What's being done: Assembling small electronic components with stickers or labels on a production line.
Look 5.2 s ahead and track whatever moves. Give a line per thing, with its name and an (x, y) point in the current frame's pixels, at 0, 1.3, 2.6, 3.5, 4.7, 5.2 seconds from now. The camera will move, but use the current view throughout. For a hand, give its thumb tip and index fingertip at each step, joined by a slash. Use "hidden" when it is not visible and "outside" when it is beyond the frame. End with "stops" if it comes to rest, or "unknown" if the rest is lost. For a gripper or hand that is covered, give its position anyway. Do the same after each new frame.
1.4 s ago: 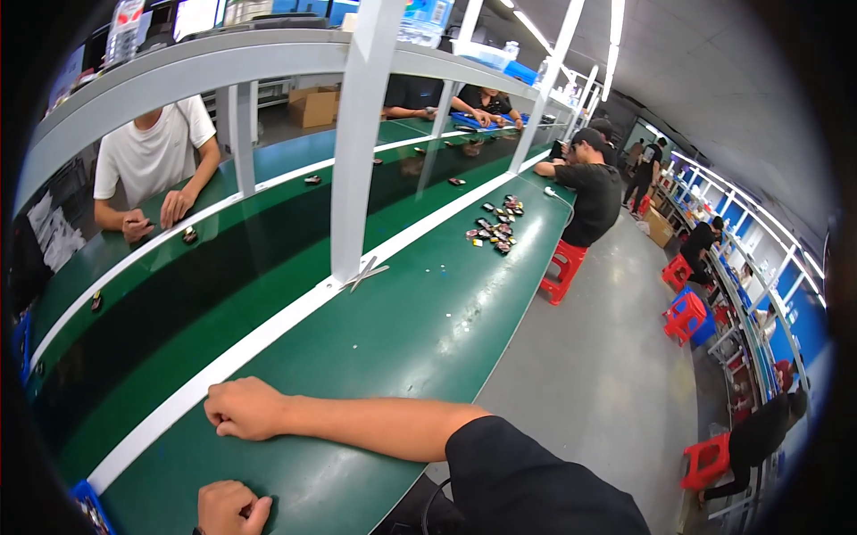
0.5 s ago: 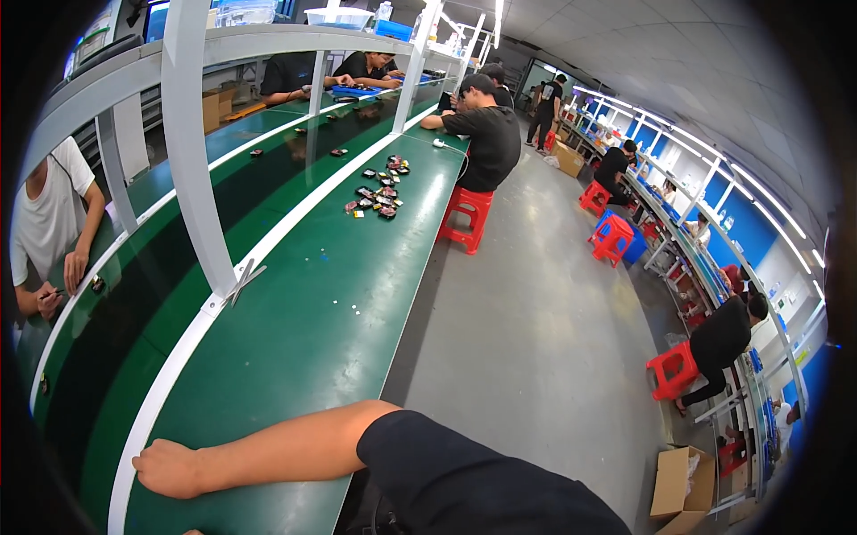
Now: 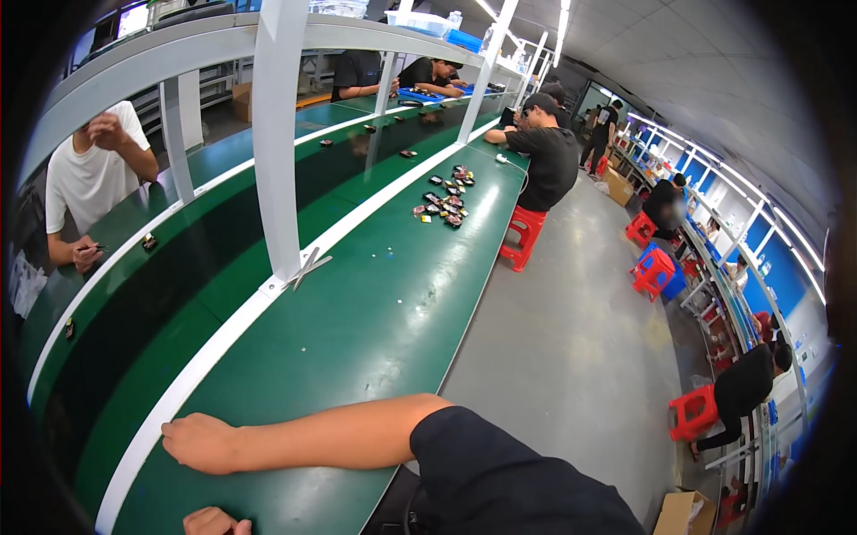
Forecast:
black casing with circuit board and battery: (453, 221) (453, 221) (453, 221) (453, 221) (456, 226) (257, 375)
right hand: (189, 456)/(187, 449) (188, 455)/(188, 448) (186, 444)/(176, 435) (173, 424)/(171, 429) (455, 235)/(457, 227) (266, 378)/(270, 373)

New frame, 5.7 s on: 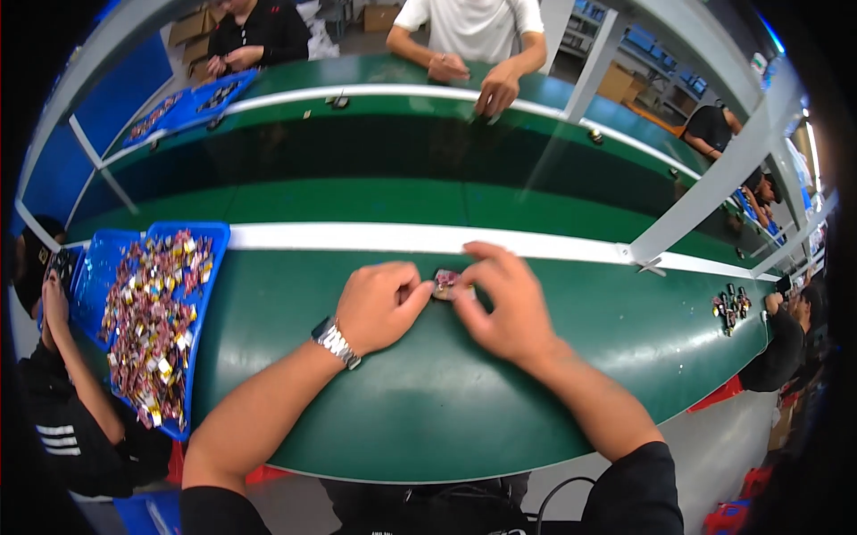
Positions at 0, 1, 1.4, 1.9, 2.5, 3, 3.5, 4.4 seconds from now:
left hand: (427, 287)/(410, 293) (434, 289)/(448, 265) (439, 299)/(454, 292) (439, 301)/(438, 295) (431, 286)/(438, 263) (429, 285)/(436, 269) (423, 286)/(430, 272) (417, 286)/(419, 273)
right hand: (464, 291)/(470, 279) (456, 310)/(454, 300) (458, 299)/(459, 289) (455, 311)/(456, 301) (450, 296)/(448, 287) (444, 299)/(439, 289) (447, 299)/(441, 286) (451, 305)/(450, 287)

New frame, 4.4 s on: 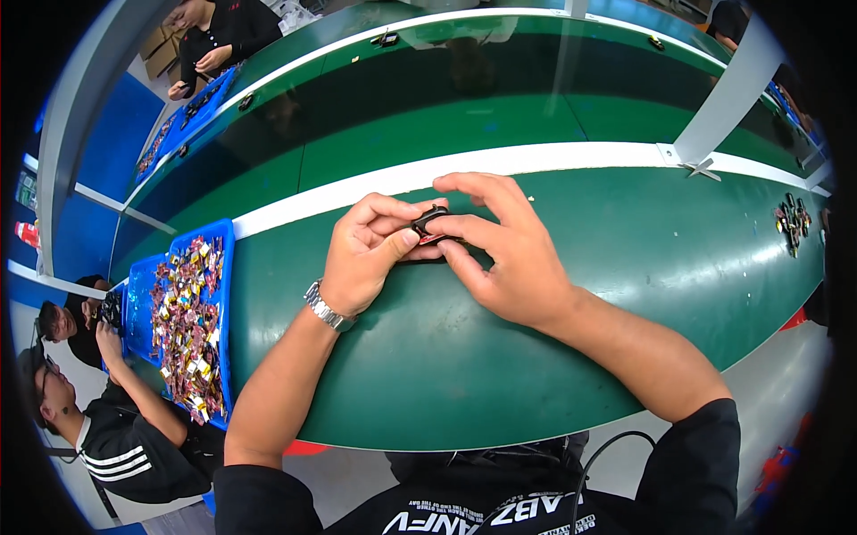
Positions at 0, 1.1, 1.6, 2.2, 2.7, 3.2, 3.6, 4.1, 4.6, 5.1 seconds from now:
black casing with circuit board and battery: (431, 225) (440, 227) (451, 238) (342, 121) (443, 96) stops
pile of small black electronic casings: (793, 222) (793, 222) (793, 222) (793, 222) (793, 222) (780, 230) (787, 225) (765, 235) (721, 236) (719, 236)
left hand: (413, 231)/(413, 216) (432, 216)/(433, 203) (445, 227)/(445, 213) (325, 113)/(324, 111) (508, 378)/(517, 338) (485, 380)/(488, 343) (515, 367)/(521, 328) (532, 361)/(552, 324) (543, 357)/(556, 332) (478, 289)/(488, 278)
right hand: (453, 246)/(445, 226) (455, 222)/(453, 200) (459, 221)/(461, 205) (779, 228)/(785, 228) (810, 232)/(809, 237) (795, 195)/(798, 197) (786, 190)/(781, 195) (748, 220)/(750, 205) (708, 192)/(709, 176) (726, 212)/(726, 195)

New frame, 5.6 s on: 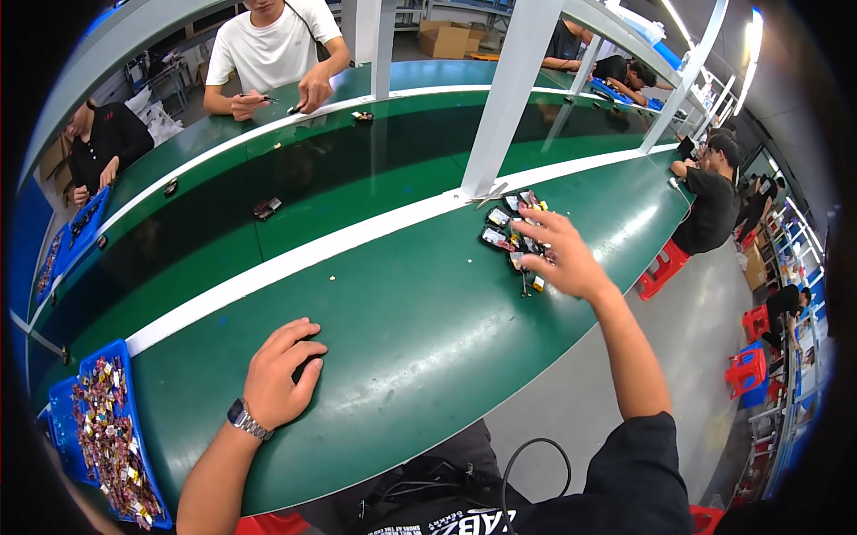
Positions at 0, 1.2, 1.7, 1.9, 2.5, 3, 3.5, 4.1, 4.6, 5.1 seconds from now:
black casing with circuit board and battery: hidden (569, 229) (585, 228) (588, 229) (362, 331) (274, 332) (263, 340) (276, 347) (278, 337) (286, 341)
left hand: (314, 364)/(319, 353) (312, 363)/(318, 354) (312, 361)/(317, 353) (312, 362)/(318, 354) (290, 315)/(308, 305) (269, 335)/(274, 306) (256, 329)/(258, 318) (269, 343)/(275, 331) (272, 344)/(272, 316) (273, 344)/(282, 330)
right hand: (527, 254)/(521, 226) (571, 239)/(570, 230) (595, 231)/(600, 218) (586, 238)/(594, 218) (390, 343)/(344, 302) (296, 357)/(265, 335) (298, 351)/(278, 343) (297, 360)/(285, 358) (294, 349)/(288, 341) (291, 341)/(289, 333)

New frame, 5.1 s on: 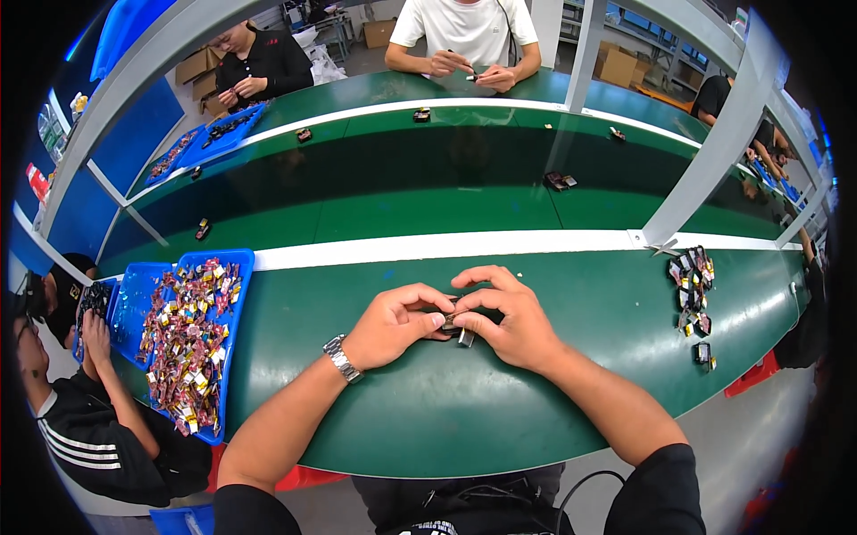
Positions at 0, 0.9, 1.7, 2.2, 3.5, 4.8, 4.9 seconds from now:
black casing with circuit board and battery: (453, 318) (450, 308) (453, 306) (456, 306) (449, 306) (462, 308) (458, 286)
left hand: (438, 317)/(450, 306) (436, 311)/(446, 289) (428, 309)/(437, 292) (429, 307)/(437, 290) (439, 314)/(448, 286) (437, 304)/(439, 290) (429, 295)/(428, 273)
right hand: (460, 320)/(460, 312) (459, 319)/(454, 307) (447, 327)/(441, 312) (453, 322)/(446, 308) (465, 312)/(459, 299) (452, 306)/(455, 292) (454, 278)/(456, 271)

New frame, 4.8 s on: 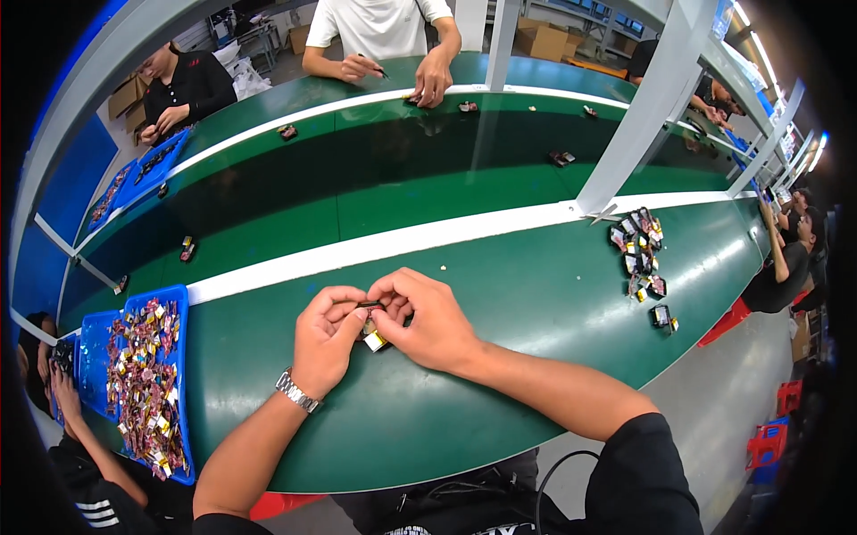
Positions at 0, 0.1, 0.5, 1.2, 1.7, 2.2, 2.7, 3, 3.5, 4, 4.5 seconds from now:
black casing with circuit board and battery: (372, 320) (361, 298) (349, 207) (352, 234) stops
black casing with circuit board and battery: (188, 247) (188, 247) (188, 247) (188, 247) (217, 233) (351, 329) (354, 318) (349, 312) (352, 313) stops
left hand: (363, 312)/(364, 298) (353, 304)/(350, 282) (360, 311)/(363, 293) (237, 236)/(216, 221) (228, 233)/(212, 220) (363, 342)/(374, 293) (364, 327)/(365, 292) (355, 308)/(363, 276) (357, 305)/(365, 279) (358, 305)/(365, 276) (360, 312)/(367, 280)
right hand: (377, 313)/(377, 298) (375, 284)/(376, 276) (362, 197)/(366, 192) (426, 263)/(421, 258) (416, 266)/(410, 261) (371, 311)/(372, 290) (380, 311)/(368, 302) (385, 306)/(362, 299) (389, 313)/(377, 306) (376, 308)/(371, 300) (380, 307)/(377, 301)

